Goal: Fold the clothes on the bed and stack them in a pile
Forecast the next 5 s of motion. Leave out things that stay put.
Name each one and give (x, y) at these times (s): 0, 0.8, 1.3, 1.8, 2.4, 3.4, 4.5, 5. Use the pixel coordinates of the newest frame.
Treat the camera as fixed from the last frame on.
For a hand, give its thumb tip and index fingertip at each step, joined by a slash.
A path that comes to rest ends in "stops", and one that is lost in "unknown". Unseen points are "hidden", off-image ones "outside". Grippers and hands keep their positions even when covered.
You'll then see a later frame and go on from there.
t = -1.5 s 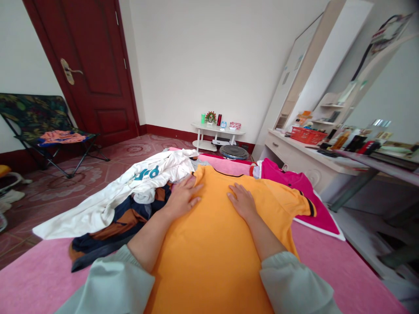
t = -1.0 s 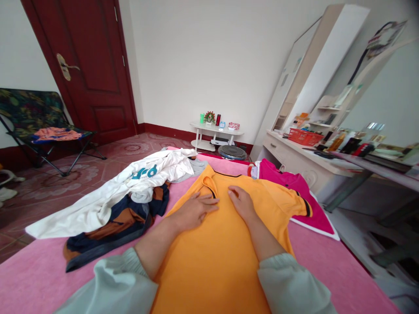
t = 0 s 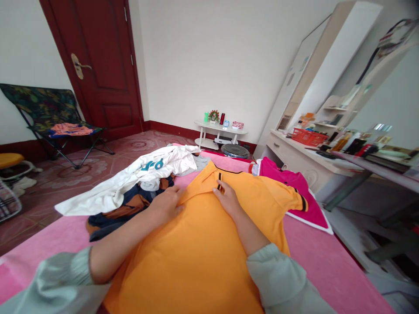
orange T-shirt with black trim: (206, 234) (220, 239) (229, 227) (227, 228) (227, 219) (223, 229) (244, 233) (229, 241)
left hand: (184, 206)/(187, 194) (187, 254)/(178, 254) (231, 252)/(231, 258) (218, 201)/(218, 191) (219, 201)/(219, 191) (219, 201)/(218, 191) (220, 204)/(219, 193) (219, 204)/(219, 187)
right hand: (214, 189)/(217, 180) (231, 175)/(227, 171) (233, 179)/(231, 178) (238, 184)/(239, 176) (233, 171)/(231, 171) (220, 182)/(223, 171) (291, 188)/(294, 190) (243, 198)/(242, 193)

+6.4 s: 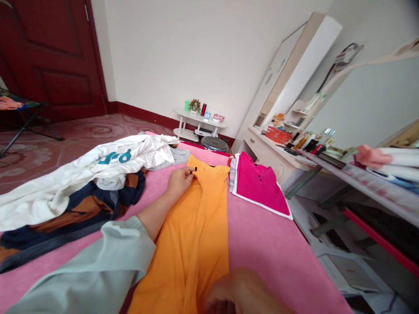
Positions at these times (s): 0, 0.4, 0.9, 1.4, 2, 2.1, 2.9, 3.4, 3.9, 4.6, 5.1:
orange T-shirt with black trim: (196, 222) (201, 217) (200, 215) (201, 213) (200, 215) (200, 215) (199, 215) (198, 232) (195, 240) (191, 260) outside
left hand: (192, 175)/(195, 171) (195, 179)/(195, 179) (198, 179)/(201, 176) (201, 184)/(201, 180) (200, 184)/(200, 178) (200, 185)/(201, 179) (200, 185)/(199, 176) (201, 191)/(201, 177) (180, 228)/(187, 206) (109, 310)/(150, 299) unknown
right hand: outside (221, 170)/(218, 167) (211, 164)/(209, 158) unknown

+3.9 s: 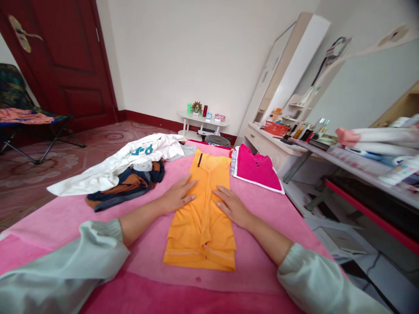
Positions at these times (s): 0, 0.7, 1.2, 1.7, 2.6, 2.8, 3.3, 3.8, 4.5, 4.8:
orange T-shirt with black trim: (206, 205) (204, 207) (210, 219) (210, 187) (210, 191) (211, 191) (211, 192) (204, 192) (212, 192) (213, 192)
left hand: (194, 196)/(198, 183) (159, 229)/(182, 223) (176, 273)/(182, 280) (198, 162)/(196, 159) (207, 174)/(208, 172) (210, 181)/(211, 170) (211, 181)/(214, 174) (200, 167)/(203, 162) (208, 174)/(214, 172) (202, 180)/(212, 174)
right hand: (219, 204)/(214, 192) (239, 245)/(226, 236) (244, 284)/(236, 293) (231, 168)/(229, 170) (228, 170)/(224, 168) (223, 169)/(222, 168) (227, 166)/(225, 165) (214, 175)/(214, 177) (219, 172)/(218, 174) (227, 169)/(230, 169)

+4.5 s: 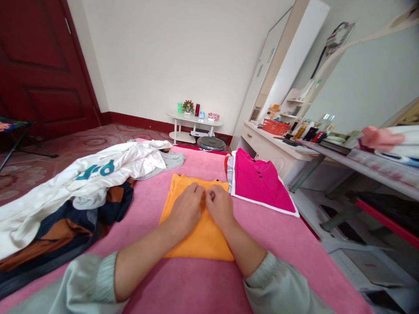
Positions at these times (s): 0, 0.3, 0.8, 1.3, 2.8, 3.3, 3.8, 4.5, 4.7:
orange T-shirt with black trim: (202, 222) (204, 219) (200, 222) (196, 217) (203, 215) (182, 177) (200, 228) (201, 229) (205, 231)
left hand: (194, 199)/(203, 195) (186, 208)/(200, 197) (204, 205)/(201, 190) (190, 195)/(190, 183) (186, 235)/(187, 224) (169, 211)/(186, 196) (167, 202)/(168, 203) (181, 221)/(175, 205) (185, 224)/(189, 207)
right hand: (211, 193)/(210, 196) (222, 187)/(226, 186) (206, 190)/(207, 179) (201, 197)/(209, 183) unknown

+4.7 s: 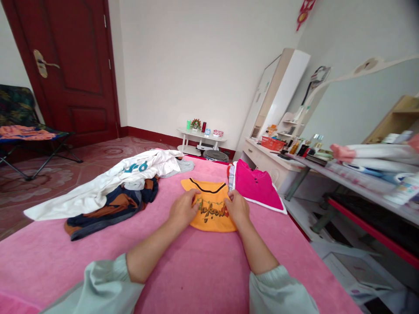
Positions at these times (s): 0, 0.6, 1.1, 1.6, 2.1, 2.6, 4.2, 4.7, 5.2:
orange T-shirt with black trim: (212, 207) (208, 197) (255, 162) (255, 178) (255, 178) hidden (260, 184) stops
white T-shirt with teal lettering: (117, 178) (117, 178) (117, 178) (117, 178) (117, 178) (117, 178) hidden (137, 166) (199, 224)
left hand: (197, 206)/(200, 196) (197, 208)/(206, 208) (191, 202)/(197, 202) stops
right hand: (226, 199)/(226, 196) (209, 200)/(211, 203) (257, 161)/(259, 165) (273, 181)/(273, 180) (243, 177)/(244, 174) unknown

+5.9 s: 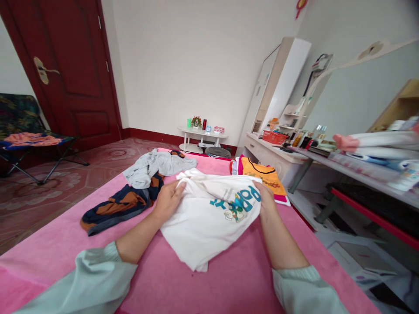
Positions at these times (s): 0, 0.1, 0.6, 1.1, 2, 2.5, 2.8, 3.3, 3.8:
white T-shirt with teal lettering: (209, 214) (211, 208) (205, 208) (207, 209) (199, 210) (198, 213) (198, 212) (221, 187) (209, 189)
left hand: (185, 184)/(188, 182) (178, 180)/(181, 181) (183, 182)/(186, 190) (192, 185)/(196, 185) (184, 177)/(186, 167) (184, 222)/(198, 198) (181, 218)/(193, 206) unknown

